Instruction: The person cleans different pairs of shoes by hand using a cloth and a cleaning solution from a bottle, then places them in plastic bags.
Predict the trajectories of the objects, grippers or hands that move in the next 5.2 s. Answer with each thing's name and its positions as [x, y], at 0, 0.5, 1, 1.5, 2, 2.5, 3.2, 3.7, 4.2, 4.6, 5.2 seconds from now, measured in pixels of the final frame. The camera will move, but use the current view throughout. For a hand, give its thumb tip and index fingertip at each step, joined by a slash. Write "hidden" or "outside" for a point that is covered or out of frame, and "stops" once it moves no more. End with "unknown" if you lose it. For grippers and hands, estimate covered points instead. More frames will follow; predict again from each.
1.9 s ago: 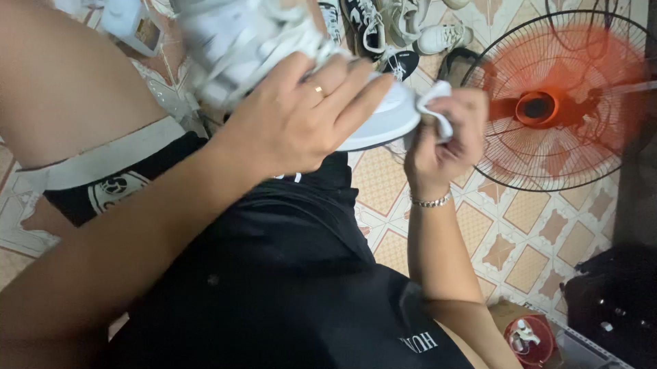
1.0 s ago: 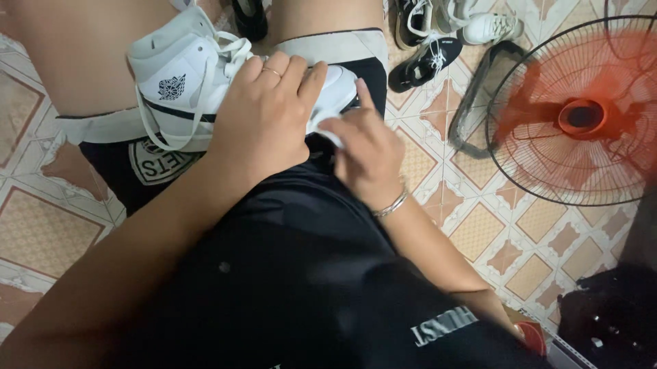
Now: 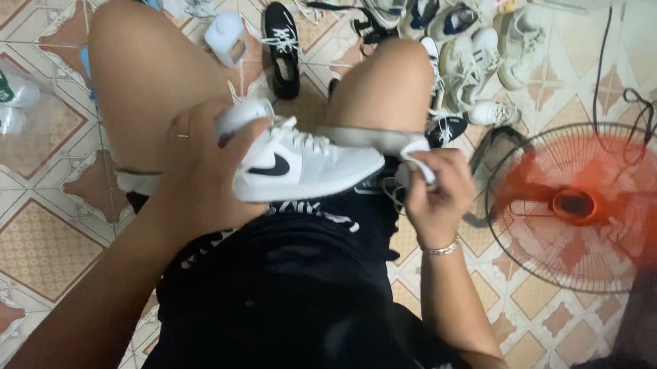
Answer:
white and grey high-top sneaker: [293, 164] [289, 83] [298, 67] stops
white and grey high-top sneaker: hidden hidden outside outside outside [188, 155] [236, 185] [239, 178] [233, 190] [262, 224] [285, 233]
small white cloth: [418, 161] [409, 47] [390, 87] [378, 102] [318, 22] [376, 105] [345, 153] [329, 152] [334, 148] [343, 167] [334, 198]
left hand: [269, 196]/[270, 121] [277, 98]/[273, 64] outside outside outside [169, 148]/[152, 126] [225, 169]/[203, 150] [223, 158]/[194, 159] [247, 222]/[187, 150] [276, 230]/[248, 175] [288, 233]/[270, 182]
right hand: [418, 163]/[416, 154] [401, 30]/[406, 27] [384, 88]/[387, 79] [373, 99]/[378, 97] [310, 28]/[308, 16] [364, 103]/[369, 95] [342, 159]/[343, 151] [332, 160]/[322, 152] [334, 153]/[329, 146] [344, 167]/[341, 164] [338, 195]/[335, 190]

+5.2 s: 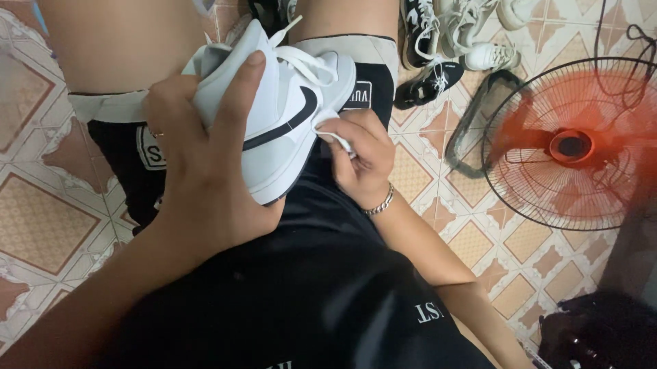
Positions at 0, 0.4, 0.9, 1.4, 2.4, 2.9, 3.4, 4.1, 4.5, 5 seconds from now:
white and grey high-top sneaker: [277, 115] [285, 117] [302, 115] [309, 111] [314, 104] [346, 102] [365, 95] [373, 81] [381, 76] [398, 67]
small white cloth: [333, 131] [340, 123] [335, 173] [349, 158] [327, 193] [382, 171] [405, 146] [376, 175] [426, 153] [401, 172]
left hand: [282, 162]/[258, 71] [291, 159]/[273, 78] [303, 161]/[307, 83] [332, 144]/[324, 68] [344, 160]/[314, 66] [377, 128]/[360, 92] [403, 120]/[381, 85] [415, 130]/[364, 95] [439, 123]/[381, 107] [438, 129]/[414, 127]
right hand: [337, 130]/[334, 120] [335, 135]/[332, 124] [332, 172]/[330, 163] [353, 164]/[342, 155] [349, 191]/[333, 186] [386, 170]/[379, 157] [407, 161]/[398, 146] [404, 174]/[392, 160] [418, 164]/[411, 148] [415, 181]/[404, 166]

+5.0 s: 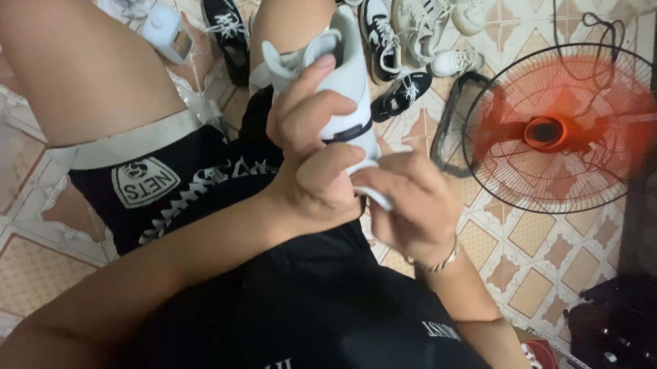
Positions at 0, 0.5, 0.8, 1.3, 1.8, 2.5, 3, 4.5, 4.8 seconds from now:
white and grey high-top sneaker: [337, 92] [354, 97] [333, 94] [247, 114] [252, 112] [253, 113] [254, 110] [249, 114] [248, 112]
small white cloth: [368, 182] [403, 163] [412, 136] [322, 123] [329, 122] [311, 135] [334, 123] [320, 119] [310, 125]
left hand: [391, 139]/[354, 145] [372, 135]/[346, 65] [342, 124]/[339, 49] [256, 130]/[277, 60] [253, 130]/[276, 54] [267, 136]/[280, 52] [264, 131]/[264, 48] [261, 135]/[262, 38] [265, 131]/[262, 35]
right hand: [383, 188]/[367, 177] [404, 165]/[395, 152] [405, 137]/[407, 133] [316, 124]/[317, 118] [324, 122]/[323, 114] [322, 137]/[314, 127] [328, 118]/[329, 112] [320, 119]/[316, 110] [319, 124]/[313, 114]

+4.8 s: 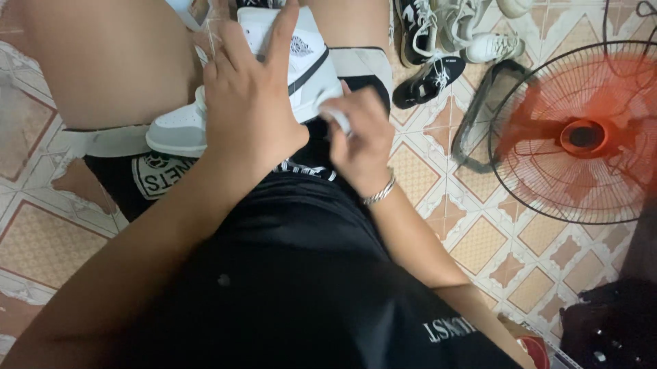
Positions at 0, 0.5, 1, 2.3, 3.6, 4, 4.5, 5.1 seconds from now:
white and grey high-top sneaker: [267, 90] [266, 87] [265, 90] [266, 87] [267, 105] [211, 113] [205, 110] [249, 94]
small white cloth: [334, 110] [340, 110] [350, 92] [334, 110] [362, 118] [330, 127] [303, 151] [351, 78]
left hand: [284, 111]/[291, 0] [281, 109]/outside [280, 108]/[288, 1] [281, 104]/[289, 2] [291, 136]/[238, 70] [290, 130]/[260, 63] [295, 137]/[261, 85] [214, 160]/[174, 87]
right hand: [343, 109]/[339, 97] [346, 114]/[337, 101] [344, 96]/[342, 90] [341, 114]/[333, 103] [355, 117]/[354, 111] [316, 133]/[316, 123] [317, 157]/[294, 145] [340, 72]/[345, 72]

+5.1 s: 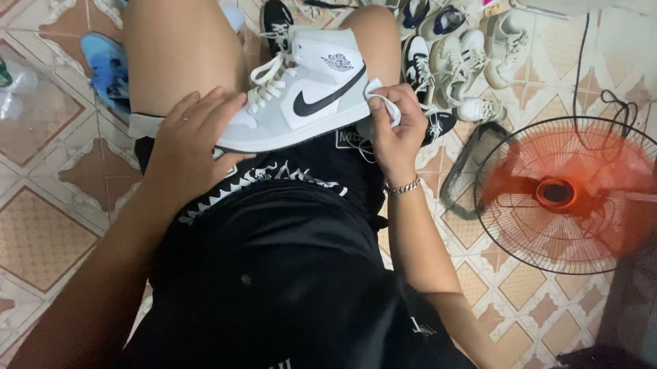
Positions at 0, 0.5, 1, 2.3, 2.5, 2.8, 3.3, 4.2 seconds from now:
white and grey high-top sneaker: [298, 103] [349, 101] [375, 113] [388, 131] [383, 130] [402, 142] [407, 126] [424, 111]
small white cloth: [381, 103] [395, 133] [407, 172] [409, 181] [419, 174] [453, 183] [452, 214] [450, 199]
left hand: [255, 155]/[240, 87] [340, 166]/[329, 134] [385, 180]/[383, 136] [381, 204]/[393, 171] [370, 206]/[400, 164] [407, 230]/[425, 205] [443, 213]/[444, 193] [462, 178]/[445, 139]
right hand: [373, 97]/[376, 98] [388, 129]/[388, 127] [403, 181]/[402, 170] [405, 187]/[403, 179] [411, 176]/[413, 172] [443, 183]/[442, 182] [460, 218]/[456, 207] [469, 192]/[463, 183]

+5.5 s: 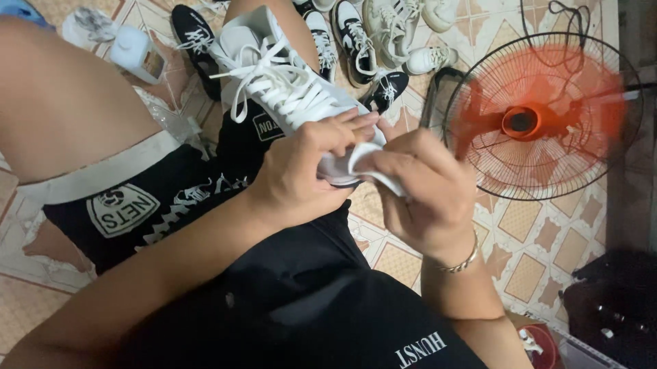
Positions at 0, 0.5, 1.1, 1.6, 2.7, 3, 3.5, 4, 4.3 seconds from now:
white and grey high-top sneaker: [298, 97] [314, 87] [192, 131] [179, 137] [177, 142] [182, 141] [182, 141] [175, 142] [176, 139]
small white cloth: [372, 166] [401, 147] [305, 108] [285, 110] [273, 117] [278, 116] [266, 133] [276, 120] [275, 121]
left hand: [382, 160]/[345, 139] [371, 132]/[362, 110] [216, 151]/[230, 92] [207, 144]/[224, 95] [209, 145]/[221, 99] [212, 153]/[221, 104] [227, 160]/[218, 100] stops
right hand: [389, 164]/[373, 155] [402, 141]/[392, 131] [300, 107]/[301, 102] [287, 117]/[278, 109] [280, 131]/[267, 125] [287, 125]/[269, 121] [281, 134]/[261, 128] [283, 129]/[265, 120] [286, 128]/[266, 121]

